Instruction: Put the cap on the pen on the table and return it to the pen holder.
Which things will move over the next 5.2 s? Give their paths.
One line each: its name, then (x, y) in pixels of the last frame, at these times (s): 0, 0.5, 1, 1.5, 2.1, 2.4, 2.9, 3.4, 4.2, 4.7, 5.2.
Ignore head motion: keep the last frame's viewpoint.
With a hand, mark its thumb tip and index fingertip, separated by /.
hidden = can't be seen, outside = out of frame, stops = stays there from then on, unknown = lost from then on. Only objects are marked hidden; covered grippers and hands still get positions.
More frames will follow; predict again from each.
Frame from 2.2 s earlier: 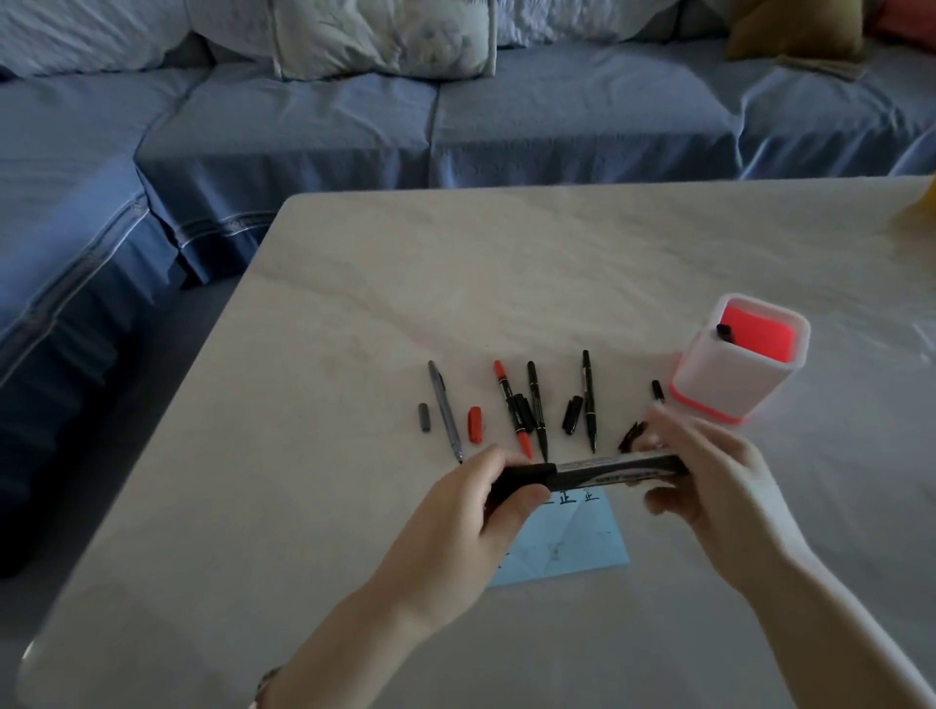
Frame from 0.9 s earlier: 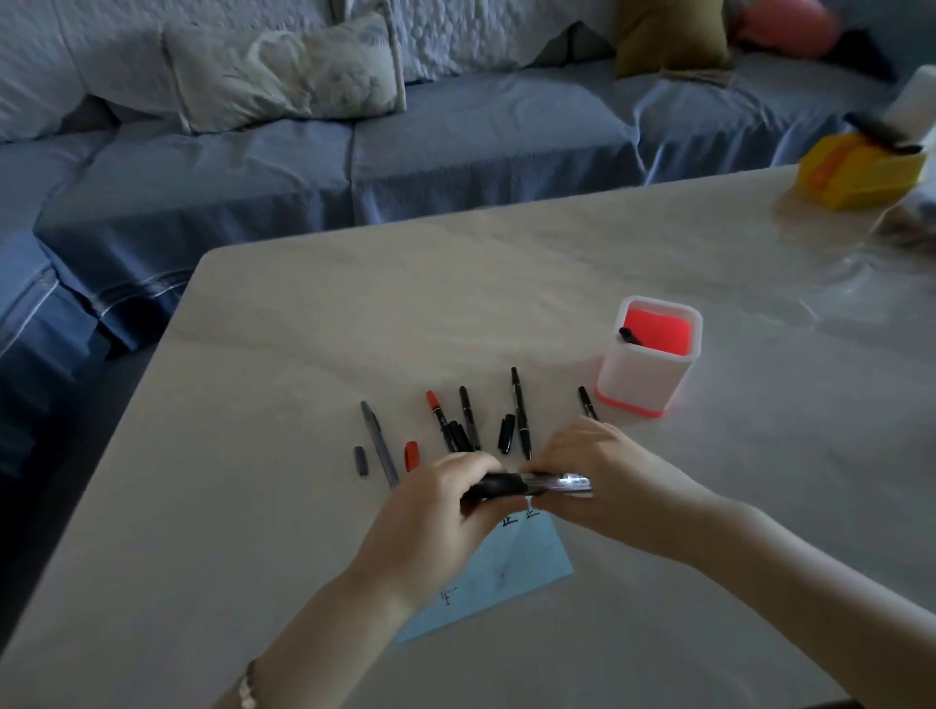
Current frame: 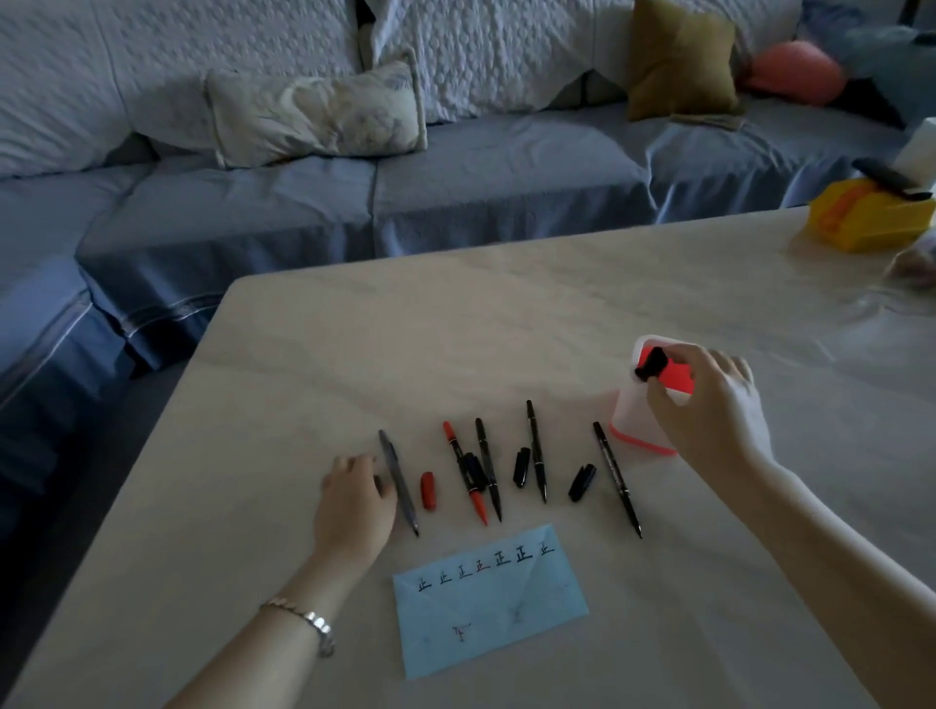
gray pen: (399, 482) (399, 482) (379, 478) (539, 485) (548, 519) (548, 522) (568, 533) (570, 535) (679, 381) (690, 387) (690, 387)
gray pen cap: (362, 517) (349, 540) (321, 552) (414, 539) (438, 566) (452, 560) (482, 563) (489, 584) hidden hidden hidden
red and black marker: (465, 472) (465, 472) (465, 472) (465, 472) (465, 472) (465, 472) (465, 472) (465, 472) (465, 472) (463, 472) (496, 446)
red marker cap: (429, 490) (429, 490) (429, 490) (429, 490) (429, 490) (429, 490) (429, 490) (429, 490) (436, 490) (380, 514) (405, 520)
left hand: (379, 477)/(371, 461) (360, 534)/(360, 537) (334, 552)/(326, 540) (429, 545)/(427, 537) (467, 564)/(478, 551) (474, 565)/(486, 545) (487, 556)/(487, 532) (516, 570)/(526, 564) (433, 490)/(432, 492) (388, 509)/(390, 498) (412, 525)/(415, 520)
right hand: (654, 378)/(657, 351) (428, 484)/(434, 498) (379, 482)/(398, 493) (514, 479)/(507, 496) (531, 519)/(523, 530) (531, 516)/(518, 535) (555, 546)/(526, 551) (539, 531)/(539, 558) (687, 396)/(689, 354) (453, 432)/(457, 445) (505, 407)/(507, 430)

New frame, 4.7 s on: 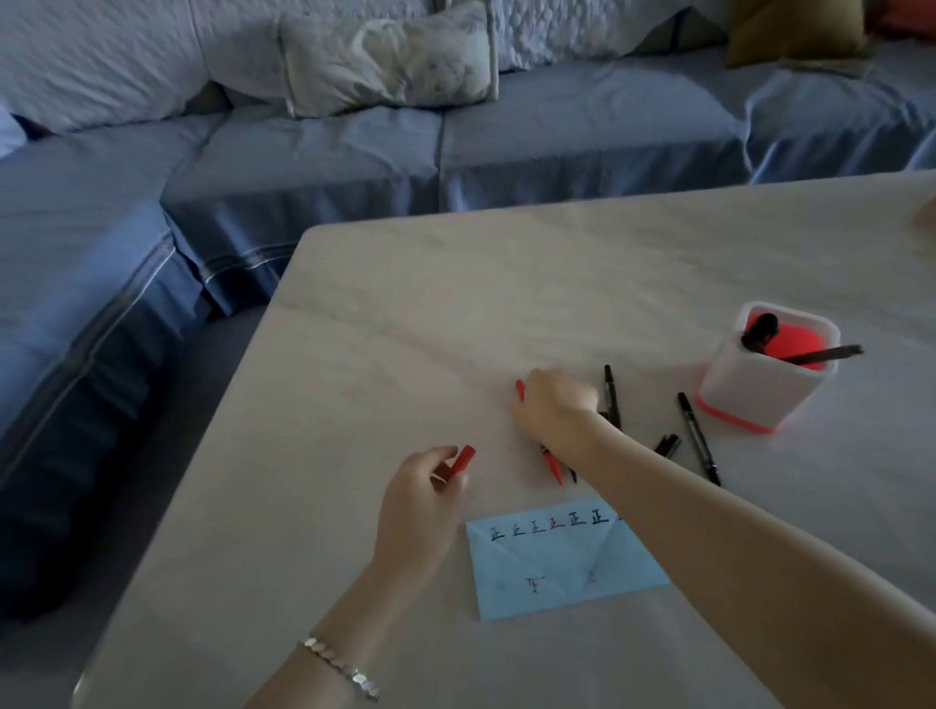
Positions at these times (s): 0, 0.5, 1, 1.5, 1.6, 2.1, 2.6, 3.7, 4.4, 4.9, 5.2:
red and black marker: (538, 431) (594, 404) (675, 454) (665, 491) (672, 497) (685, 490) (785, 405) (815, 361) stops
red marker cap: (459, 462) (492, 470) (547, 494) (571, 522) (574, 525) (583, 521) (742, 466) hidden hidden hidden hidden
thin black marker: (565, 426) (565, 426) (565, 426) (565, 426) (565, 426) (565, 426) (565, 426) (565, 426) (674, 409) (740, 460) (705, 482)
black marker cap: (550, 431) (550, 431) (550, 431) (550, 431) (550, 431) (550, 431) hidden (497, 449) (533, 465) (587, 491) (601, 503)
left hand: (467, 458)/(469, 448) (498, 475)/(502, 471) (545, 501)/(561, 486) (615, 522)/(610, 496) (623, 523)/(607, 481) (618, 503)/(635, 503) (595, 429)/(590, 410) (505, 451)/(517, 425) (550, 466)/(557, 457) (612, 495)/(619, 485) (628, 508)/(640, 492)
right hand: (529, 391)/(532, 404) (602, 365)/(607, 388) (694, 429)/(681, 450) (681, 491)/(615, 493) (689, 492)/(620, 495) (657, 468)/(636, 505) (753, 411)/(743, 416) (606, 427)/(614, 449) (659, 400)/(652, 416) (766, 463)/(702, 460) (733, 490)/(662, 474)

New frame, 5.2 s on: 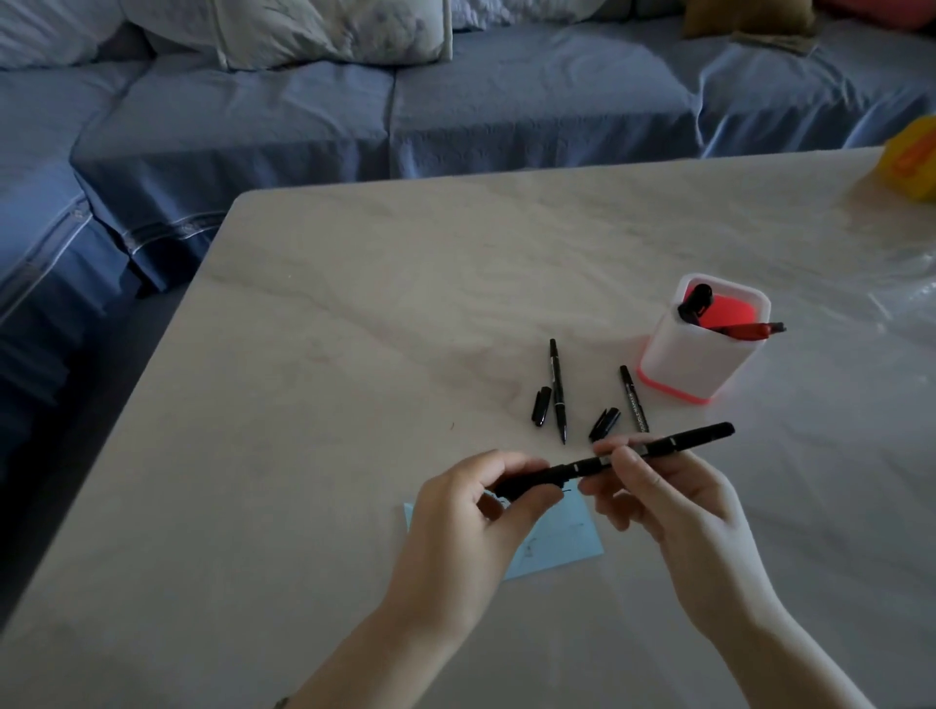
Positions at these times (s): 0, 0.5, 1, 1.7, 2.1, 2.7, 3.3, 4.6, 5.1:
thin black marker: (629, 456) (627, 465) (640, 468) (776, 309) (744, 315) (731, 326) stops
black marker cap: (529, 481) (534, 499) (566, 481) hidden hidden hidden hidden hidden hidden
thin black marker: (559, 390) (559, 390) (559, 390) (559, 390) (559, 390) (559, 390) (637, 405) (615, 471) (641, 458)
black marker cap: (541, 406) (541, 406) (541, 406) (541, 406) (535, 413) (446, 437) (488, 460) (534, 508) (573, 495)
left hand: (557, 484)/(568, 468) (570, 495)/(583, 476) (568, 480)/(569, 462) (548, 389)/(533, 365) (526, 412)/(515, 412) (451, 447)/(454, 434) (494, 461)/(507, 457) (553, 502)/(573, 495) (590, 496)/(591, 469)
right hand: (648, 465)/(589, 449) (645, 474)/(588, 470) (616, 459)/(580, 471) (789, 315)/(764, 322) (746, 304)/(742, 298) (562, 390)/(566, 395) (609, 409)/(611, 399) (637, 485)/(594, 464) (648, 452)/(611, 454)

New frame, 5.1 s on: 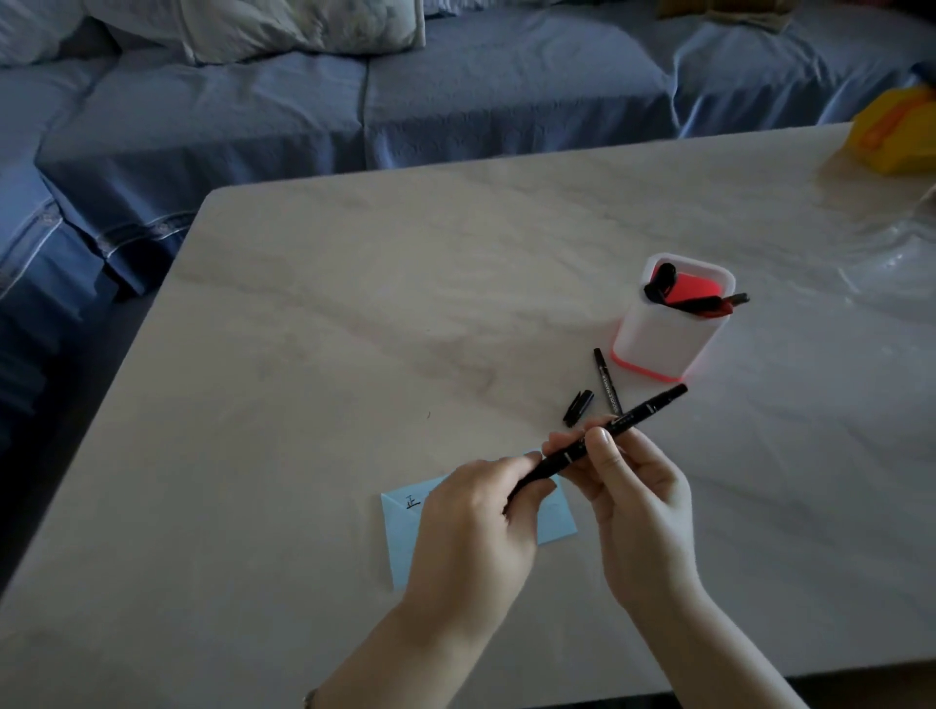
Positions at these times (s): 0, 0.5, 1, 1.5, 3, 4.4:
thin black marker: (600, 436) (725, 309) (707, 282) (704, 280) (704, 280) hidden
thin black marker: (608, 384) (608, 384) (608, 384) (614, 398) (579, 424) (708, 281)
black marker cap: (578, 408) (578, 408) (532, 420) (489, 428) (513, 452) hidden
left hand: (551, 475)/(555, 449) (593, 370)/(579, 355) (543, 412)/(539, 411) (504, 423)/(506, 419) (527, 456)/(533, 429) (546, 397)/(559, 395)
right hand: (600, 429)/(572, 433) (750, 319)/(726, 314) (734, 276)/(710, 259) (608, 399)/(613, 381) (575, 445)/(545, 421) (729, 270)/(723, 284)

